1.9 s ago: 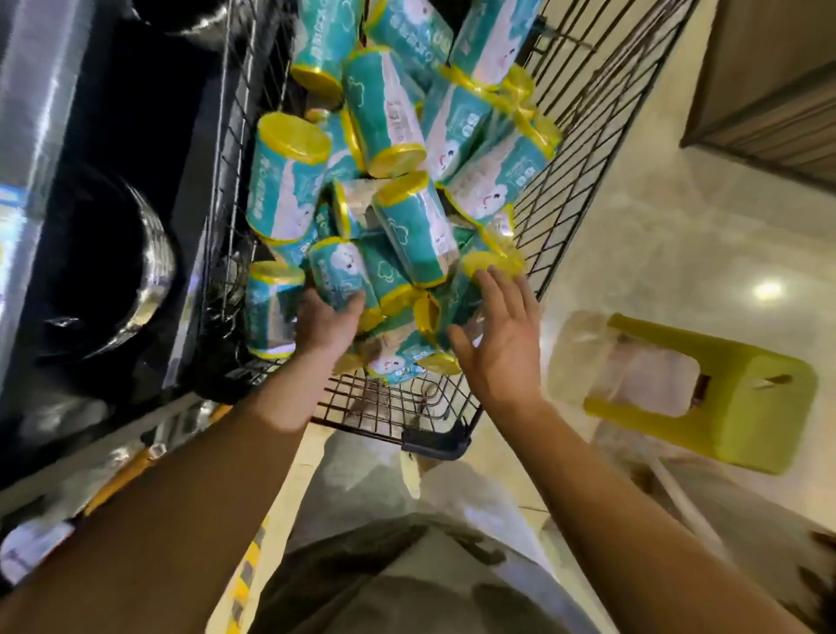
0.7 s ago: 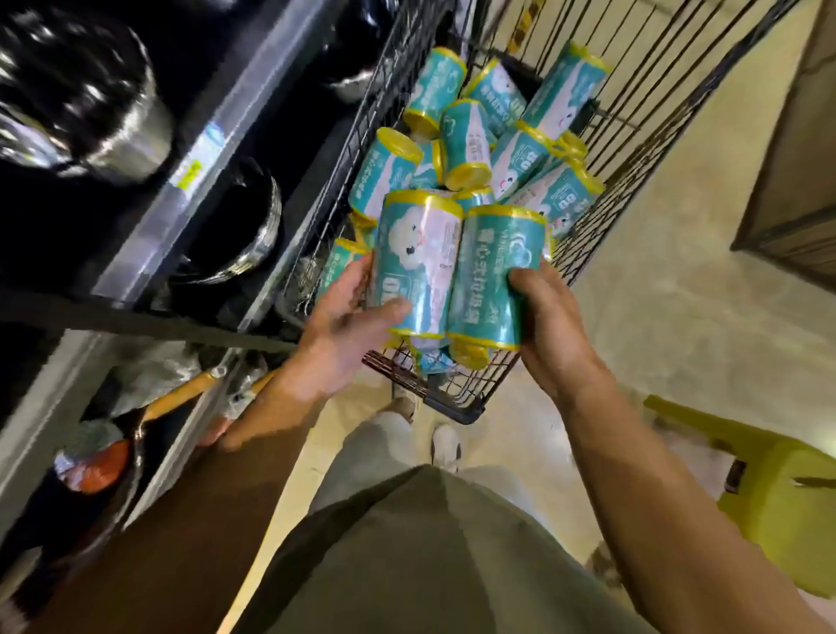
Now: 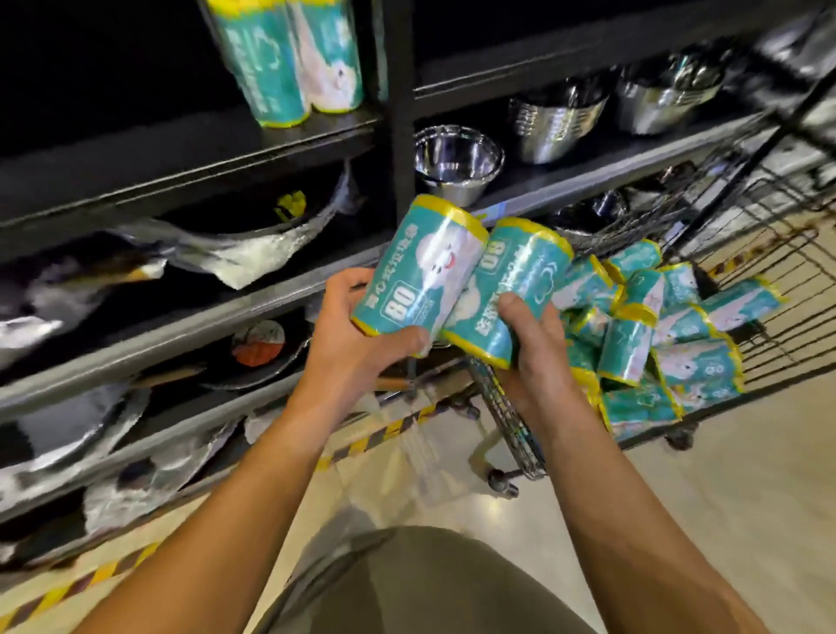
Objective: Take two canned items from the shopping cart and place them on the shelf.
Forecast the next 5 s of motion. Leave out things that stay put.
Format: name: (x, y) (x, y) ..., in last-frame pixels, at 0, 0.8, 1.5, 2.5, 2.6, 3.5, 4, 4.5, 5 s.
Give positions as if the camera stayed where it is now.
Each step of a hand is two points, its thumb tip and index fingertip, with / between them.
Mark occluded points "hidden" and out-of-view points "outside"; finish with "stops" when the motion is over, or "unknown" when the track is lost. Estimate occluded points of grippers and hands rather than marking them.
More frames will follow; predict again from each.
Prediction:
teal roll with yellow ends: (421, 272) outside outside outside outside outside outside outside outside
teal roll with yellow ends: (509, 290) (82, 184) (68, 68) (96, 21) (103, 14) outside outside outside outside
left hand: (429, 338)/(385, 276) outside outside (50, 94)/outside (52, 83)/outside (95, 35)/outside (128, 33)/outside (99, 43)/outside (165, 141)/(174, 106)
right hand: (493, 301)/(501, 278) (115, 178)/(151, 171) (103, 106)/(109, 42) (131, 58)/outside (140, 54)/outside (134, 24)/outside outside (92, 17)/(147, 15) (199, 160)/(229, 118)

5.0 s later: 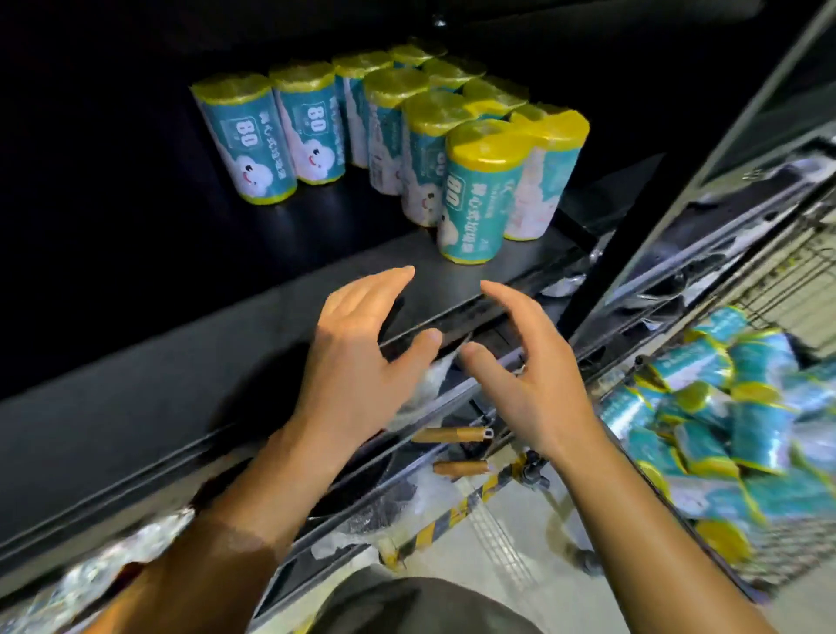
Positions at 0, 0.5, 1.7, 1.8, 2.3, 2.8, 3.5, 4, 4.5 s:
teal roll with yellow ends: hidden hidden (683, 436) (683, 436) (711, 423) (711, 401) (742, 442) (641, 436) (372, 427)
teal roll with yellow ends: hidden hidden (757, 436) (757, 436) (755, 430) (760, 454) (802, 484) (723, 435) (525, 333)
teal roll with yellow ends: hidden hidden (707, 489) (719, 487) (758, 495) (758, 495) hidden hidden hidden
left hand: (428, 329)/(407, 273) (730, 530)/(687, 466) (701, 469)/(691, 442) (704, 477)/(696, 446) (724, 443)/(686, 410) (732, 407)/(697, 406) (766, 466)/(752, 444) (728, 496)/(654, 436) (445, 510)/(363, 433)
right hand: (460, 343)/(475, 282) (786, 523)/(790, 483) (715, 477)/(732, 508) (724, 481)/(745, 504) (775, 421)/(784, 442) (765, 436)/(779, 452) (813, 474)/(831, 468) (739, 465)/(750, 420) (520, 385)/(529, 308)

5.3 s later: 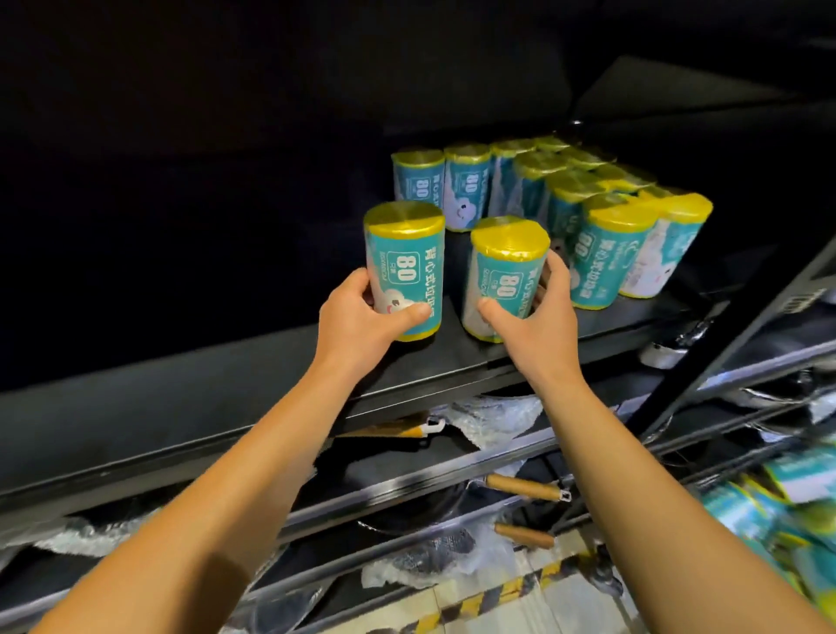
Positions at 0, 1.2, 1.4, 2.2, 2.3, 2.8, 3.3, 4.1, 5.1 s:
teal roll with yellow ends: (405, 271) (423, 243) (431, 224) (436, 214) stops
teal roll with yellow ends: (503, 278) (482, 204) stops
teal roll with yellow ends: (821, 474) (821, 474) (821, 474) (821, 474) (821, 474) (821, 474) (821, 474) (821, 474) outside
left hand: (427, 311)/(399, 281) (429, 240)/(413, 205) (440, 219)/(422, 186) (442, 212)/(413, 164) (439, 230)/(417, 186) (577, 412)/(564, 367) outside outside outside/(810, 462)
right hand: (482, 298)/(536, 249) (477, 217)/(521, 168) (478, 219)/(518, 188) (474, 246)/(504, 220) (482, 276)/(514, 243) (605, 430)/(632, 385) outside outside outside

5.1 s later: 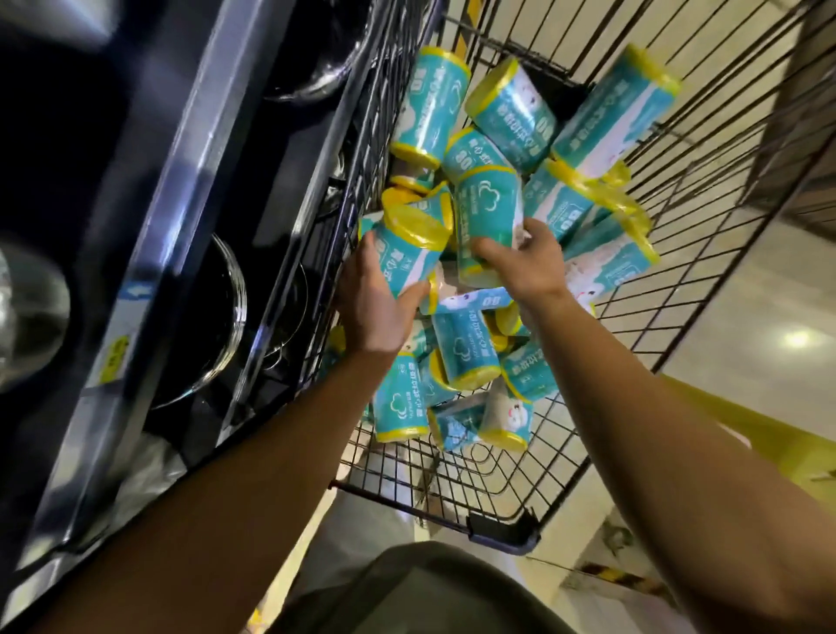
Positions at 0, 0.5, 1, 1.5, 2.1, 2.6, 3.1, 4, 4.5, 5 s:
teal roll with yellow ends: (408, 251) (421, 359) outside hidden hidden hidden hidden hidden hidden hidden
teal roll with yellow ends: (487, 225) (524, 338) outside hidden hidden hidden hidden hidden hidden hidden
left hand: (433, 283)/(376, 234) (417, 362)/(407, 315) outside unknown
right hand: (471, 237)/(496, 230) (530, 407)/(528, 326) outside unknown

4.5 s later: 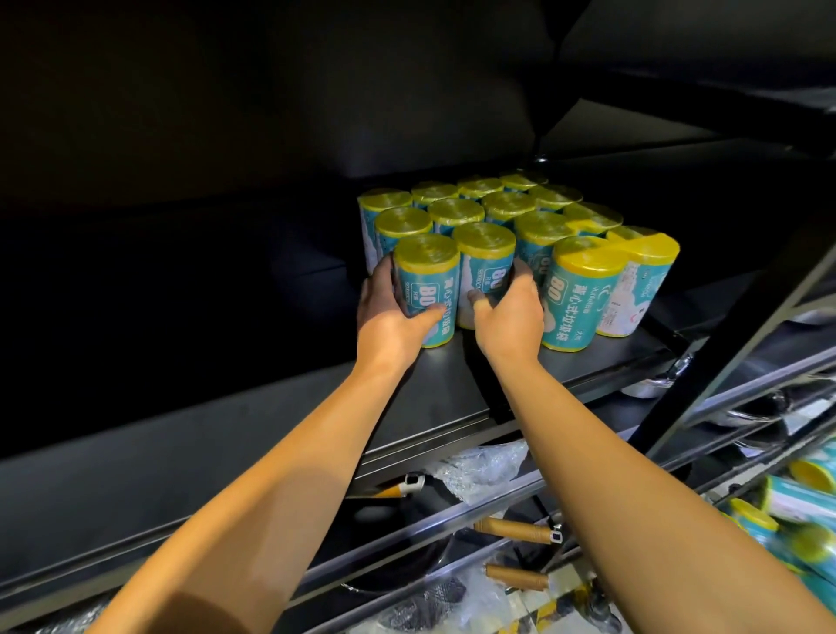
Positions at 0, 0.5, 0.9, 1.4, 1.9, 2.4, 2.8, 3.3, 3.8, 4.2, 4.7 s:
teal roll with yellow ends: (427, 290) (427, 291) (429, 273) stops
teal roll with yellow ends: outside outside outside outside outside outside outside outside outside outside (682, 569)
teal roll with yellow ends: outside outside outside outside outside outside outside outside outside outside (822, 539)
left hand: (443, 306)/(396, 255) (427, 321)/(381, 275) (534, 451)/(505, 385) outside/(820, 599) outside outside outside outside outside outside (748, 591)/(691, 519)
right hand: (474, 290)/(516, 259) (469, 317)/(507, 283) (568, 436)/(588, 388) outside outside outside outside outside outside outside (811, 572)/(817, 505)

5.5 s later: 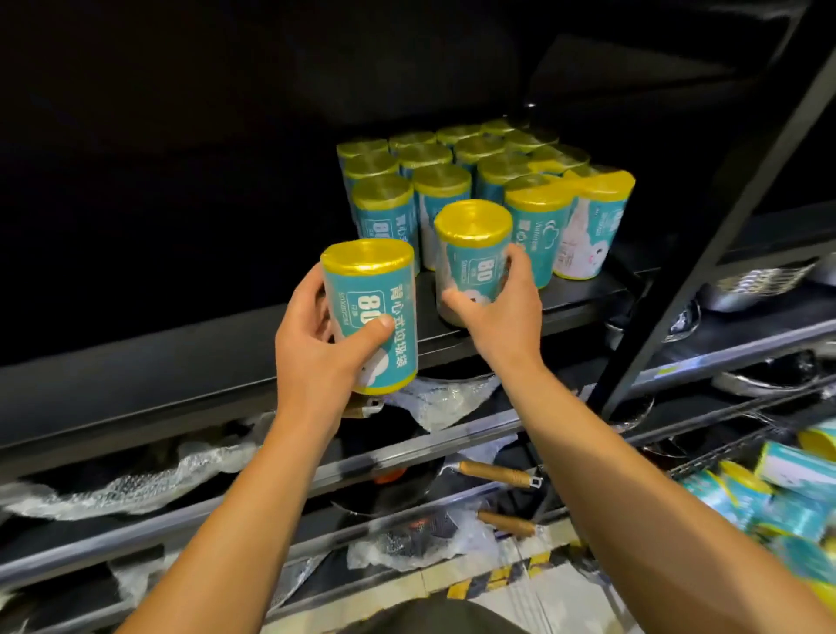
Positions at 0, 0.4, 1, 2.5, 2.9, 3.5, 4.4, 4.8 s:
teal roll with yellow ends: (371, 315) (389, 273) (406, 263) (405, 261) (405, 261) hidden hidden hidden
teal roll with yellow ends: (820, 587) (820, 587) (820, 587) (820, 587) (820, 587) (820, 587) (822, 580) outside
left hand: (389, 320)/(341, 268) (403, 292)/(359, 238) (407, 281)/(371, 241) (499, 379)/(466, 323) (770, 582)/(726, 498) outside outside/(796, 547) outside/(823, 515)
right hand: (440, 287)/(493, 249) (436, 290)/(502, 246) (462, 278)/(502, 249) (553, 389)/(589, 340) (796, 597)/(834, 559) outside outside outside

